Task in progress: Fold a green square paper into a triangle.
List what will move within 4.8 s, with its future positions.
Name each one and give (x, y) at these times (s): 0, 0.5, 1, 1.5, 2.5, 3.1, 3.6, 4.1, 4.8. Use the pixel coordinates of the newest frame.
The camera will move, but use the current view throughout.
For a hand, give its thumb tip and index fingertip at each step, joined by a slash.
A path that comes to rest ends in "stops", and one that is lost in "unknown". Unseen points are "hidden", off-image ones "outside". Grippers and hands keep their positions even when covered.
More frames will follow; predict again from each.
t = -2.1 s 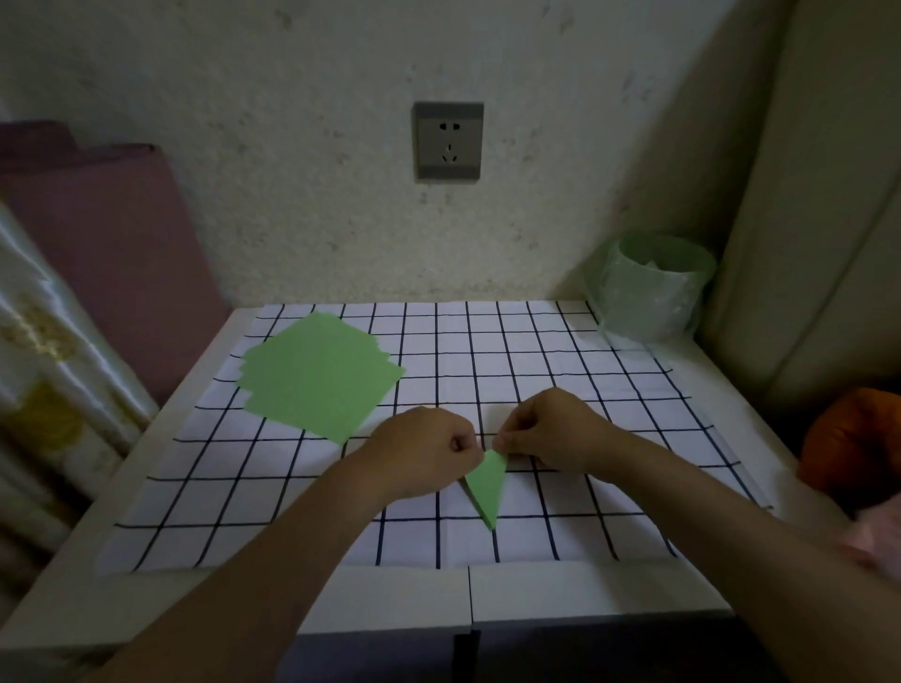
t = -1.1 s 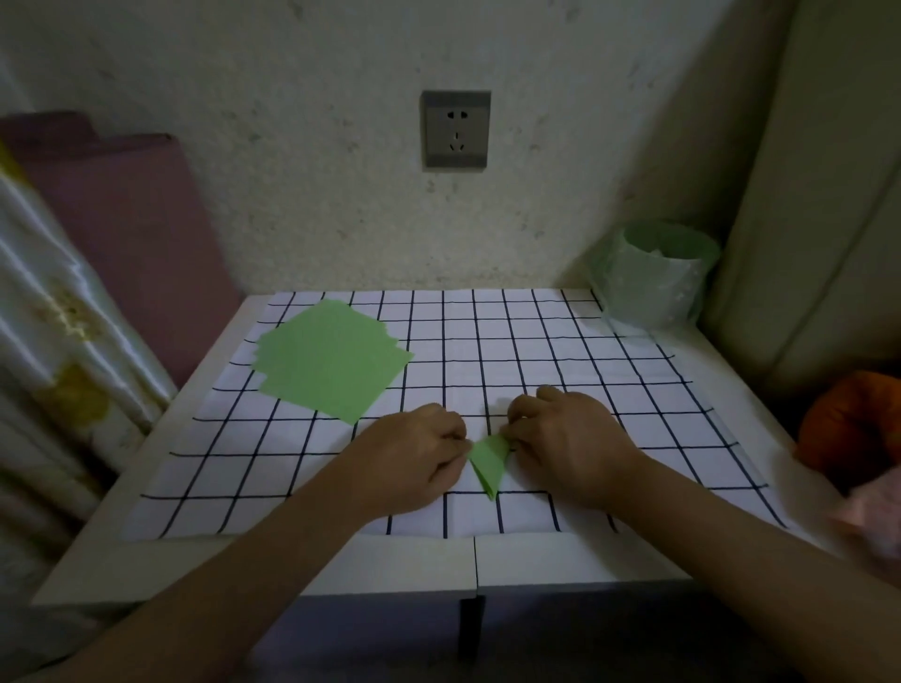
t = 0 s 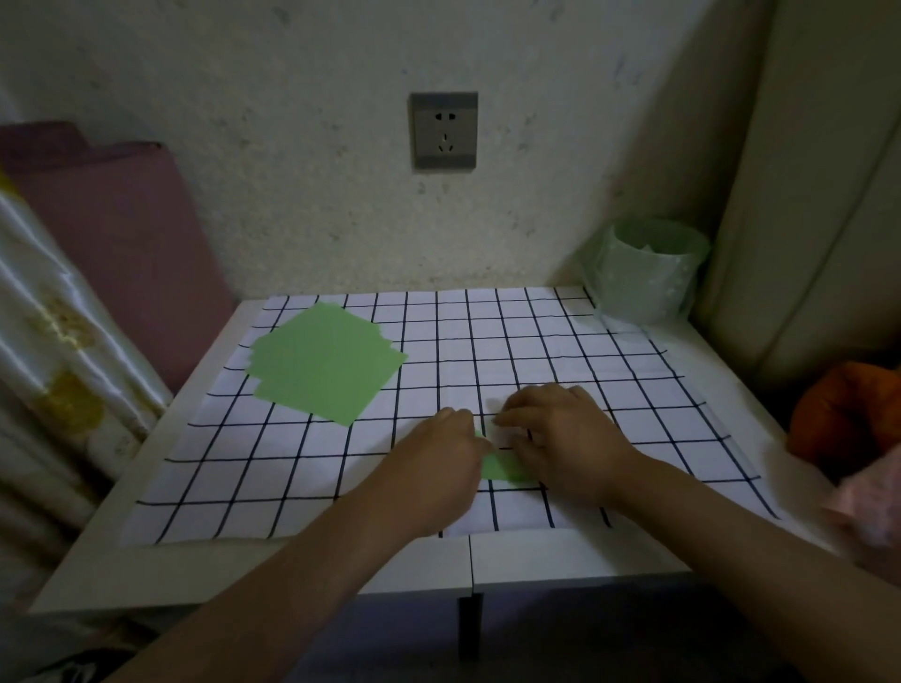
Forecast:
green paper sheet: (504, 466) (490, 467) (506, 465) (489, 462) (480, 462) (476, 392) (472, 384) (462, 386) (489, 329)
left hand: (474, 451)/(494, 445) (480, 464)/(483, 454) (487, 463)/(493, 449) (473, 459)/(471, 461) (471, 465)/(481, 435) (446, 395)/(457, 401) (461, 409)/(461, 410) (441, 392)/(449, 401) (468, 344)/(475, 330)
right hand: (510, 435)/(494, 429) (502, 454)/(488, 450) (544, 454)/(542, 466) (526, 479)/(495, 454) (512, 459)/(490, 439) (480, 420)/(486, 425) (485, 400)/(488, 411) (498, 391)/(484, 389) (505, 331)/(508, 323)

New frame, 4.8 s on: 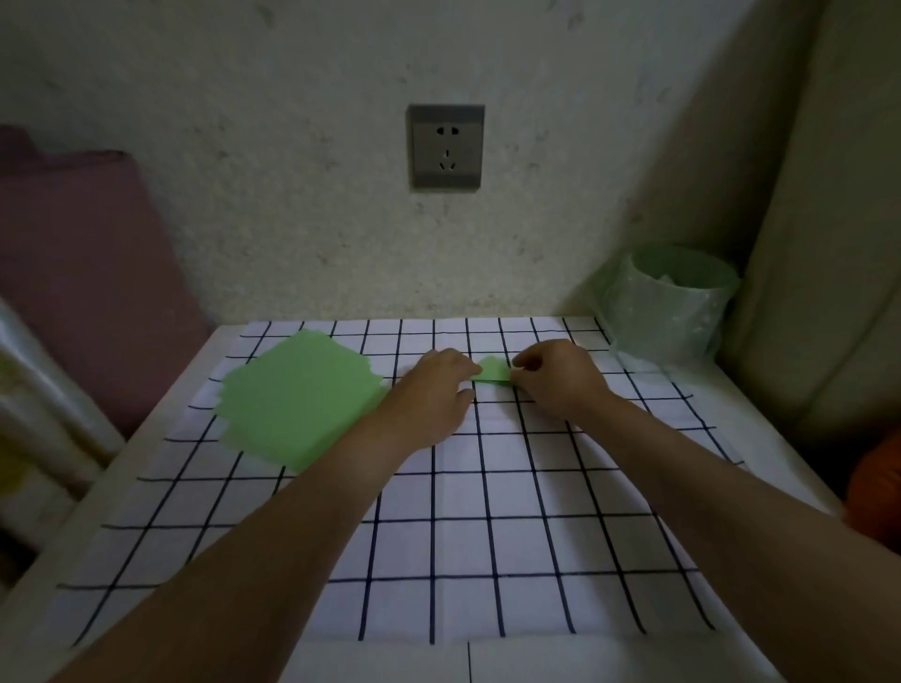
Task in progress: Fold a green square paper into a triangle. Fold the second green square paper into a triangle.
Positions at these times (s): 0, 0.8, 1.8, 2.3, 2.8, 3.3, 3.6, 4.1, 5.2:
green paper sheet: (300, 399) (300, 399) (256, 395) (258, 407) (275, 407) (297, 419) (363, 464) (471, 506) (487, 463)
left hand: (468, 385)/(477, 368) (377, 359)/(387, 336) (295, 446)/(285, 401) (272, 487)/(267, 415) (257, 463)/(294, 414) (242, 465)/(300, 400) (361, 492)/(374, 429) (466, 565)/(472, 490) (494, 485)/(465, 438)
right hand: (511, 369)/(514, 360) (470, 349)/(450, 334) (330, 415)/(318, 414) (347, 429)/(345, 425) (366, 421)/(362, 419) (377, 410)/(376, 406) (436, 452)/(425, 436) (510, 535)/(500, 522) (504, 448)/(515, 424)

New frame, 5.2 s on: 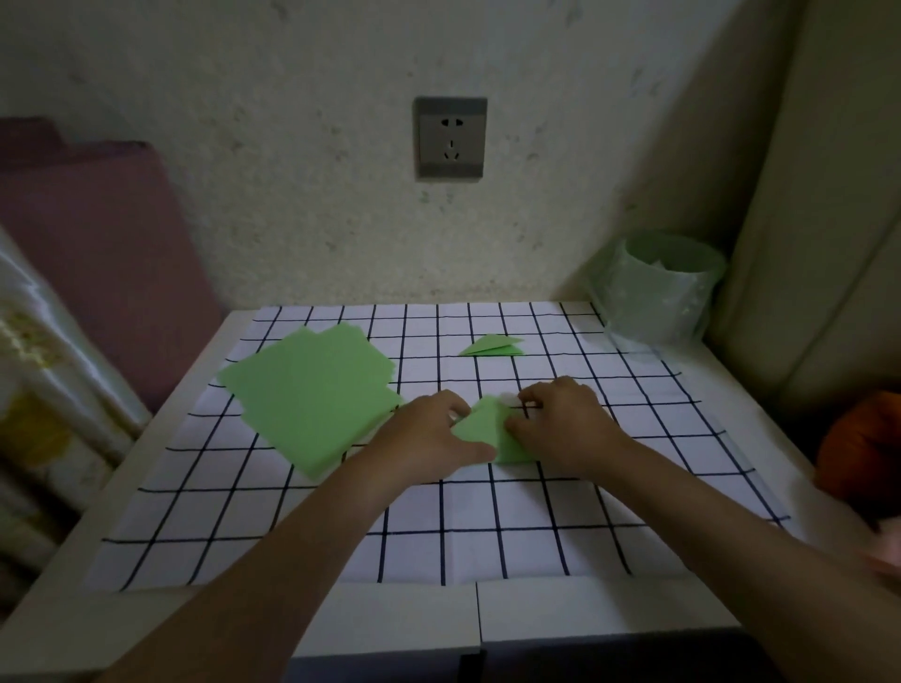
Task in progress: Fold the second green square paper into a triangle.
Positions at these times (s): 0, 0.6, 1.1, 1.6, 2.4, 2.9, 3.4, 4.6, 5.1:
green paper sheet: (491, 430) (499, 432) (480, 420) (481, 418) (482, 417) (484, 443) (488, 447) (499, 448) (483, 448)
left hand: (497, 451)/(469, 411) (493, 454)/(470, 400) (469, 396)/(475, 402) (461, 390)/(477, 388) (466, 389)/(476, 375) (470, 420)/(465, 405) (467, 425)/(469, 406) (477, 460)/(493, 457) (519, 543)/(513, 465)
right hand: (507, 419)/(516, 398) (506, 422)/(515, 430) (494, 411)/(496, 412) (493, 398)/(499, 407) (496, 388)/(496, 395) (493, 416)/(496, 424) (501, 415)/(504, 420) (509, 445)/(491, 456) (505, 453)/(489, 438)

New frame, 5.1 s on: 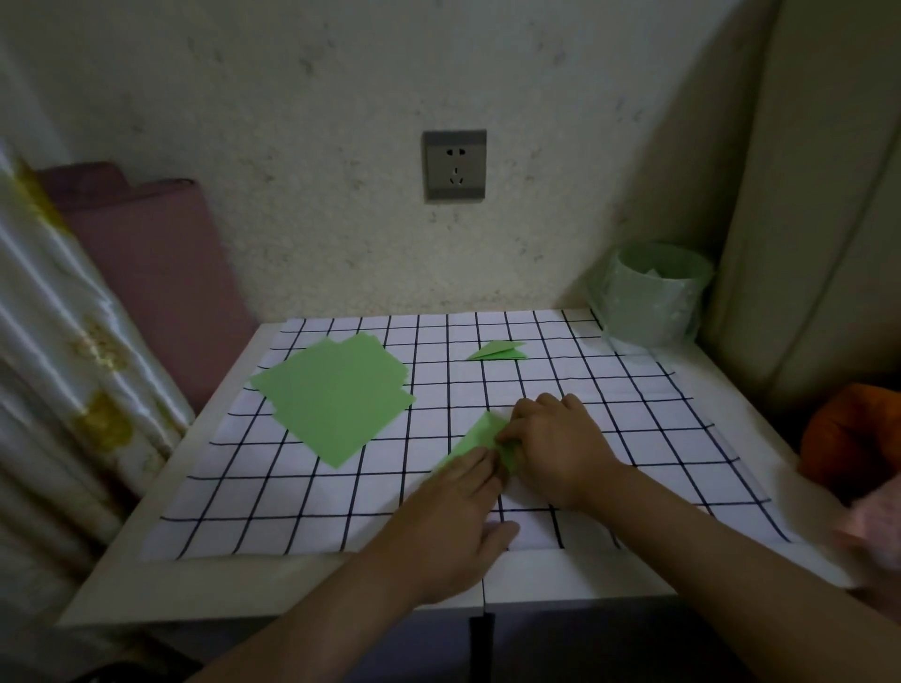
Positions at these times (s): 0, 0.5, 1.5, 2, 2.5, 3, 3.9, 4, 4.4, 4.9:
green paper sheet: (486, 439) (492, 441) (487, 457) (500, 445) (513, 447) (513, 460) (457, 464) (464, 467) (473, 448) (486, 443)
left hand: (517, 520)/(513, 454) (518, 512)/(510, 460) (442, 499)/(428, 495) (532, 490)/(520, 486) (531, 495)/(499, 489) (501, 487)/(505, 462) (448, 472)/(457, 439) (449, 463)/(456, 436) (459, 488)/(473, 454) (456, 449)/(458, 453)
right hand: (506, 444)/(493, 432) (520, 508)/(518, 480) (526, 497)/(505, 461) (526, 498)/(501, 455) (579, 482)/(580, 459) (551, 483)/(534, 441) (464, 499)/(465, 463) (461, 504)/(464, 457) (484, 474)/(468, 458) (507, 438)/(509, 434)

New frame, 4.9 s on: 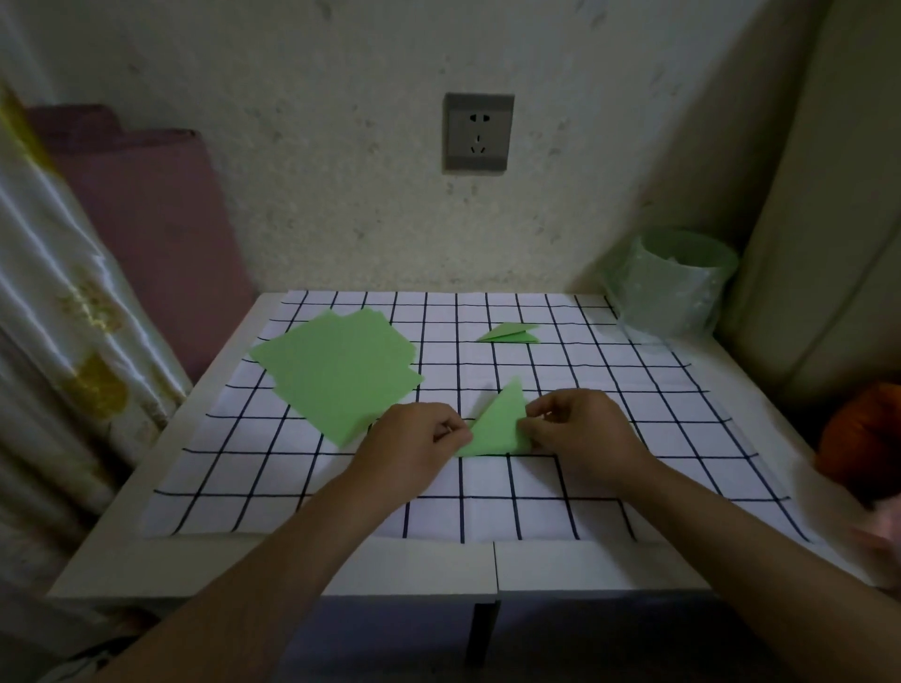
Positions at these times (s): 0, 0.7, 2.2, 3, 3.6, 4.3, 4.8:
green paper sheet: (500, 427) (498, 422) (475, 411) (481, 407) (495, 453) (496, 460) (495, 465)
left hand: (468, 431)/(470, 436) (483, 438)/(491, 418) (471, 381)/(478, 366) (471, 379)/(480, 364) (488, 417)/(493, 409) (486, 460)/(497, 436) (475, 501)/(493, 442)
right hand: (522, 422)/(524, 418) (516, 416)/(511, 410) (514, 385)/(512, 378) (521, 376)/(520, 374) (519, 415)/(523, 416) (518, 440)/(502, 425) (528, 467)/(496, 440)

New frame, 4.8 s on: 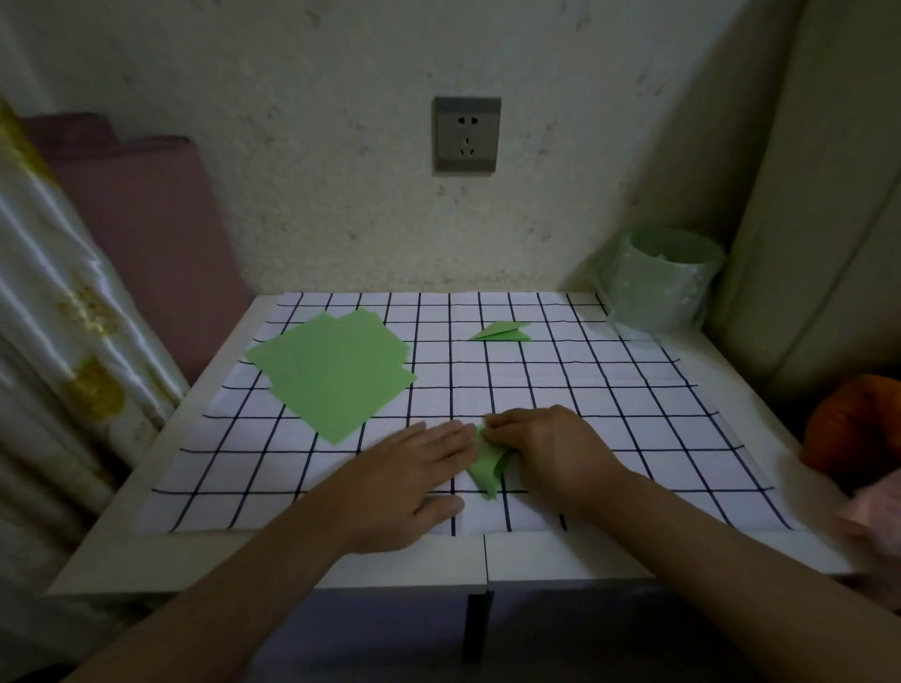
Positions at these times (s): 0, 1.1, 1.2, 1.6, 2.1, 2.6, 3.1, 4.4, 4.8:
green paper sheet: (486, 460) (483, 463) (481, 460) (498, 451) (495, 448) (480, 365) (488, 363) (511, 373) (507, 371)
left hand: (465, 495)/(483, 438) (462, 455)/(488, 426) (441, 434)/(470, 400) (471, 449)/(479, 436) (482, 454)/(486, 428) (452, 365)/(461, 379) (464, 377)/(469, 383) (501, 396)/(489, 367) (483, 395)/(475, 397)
right hand: (519, 462)/(487, 437) (508, 444)/(474, 421) (510, 443)/(473, 421) (552, 424)/(509, 386) (554, 438)/(500, 410) (512, 387)/(507, 392) (524, 405)/(506, 329) (514, 370)/(511, 377) (510, 367)/(512, 373)

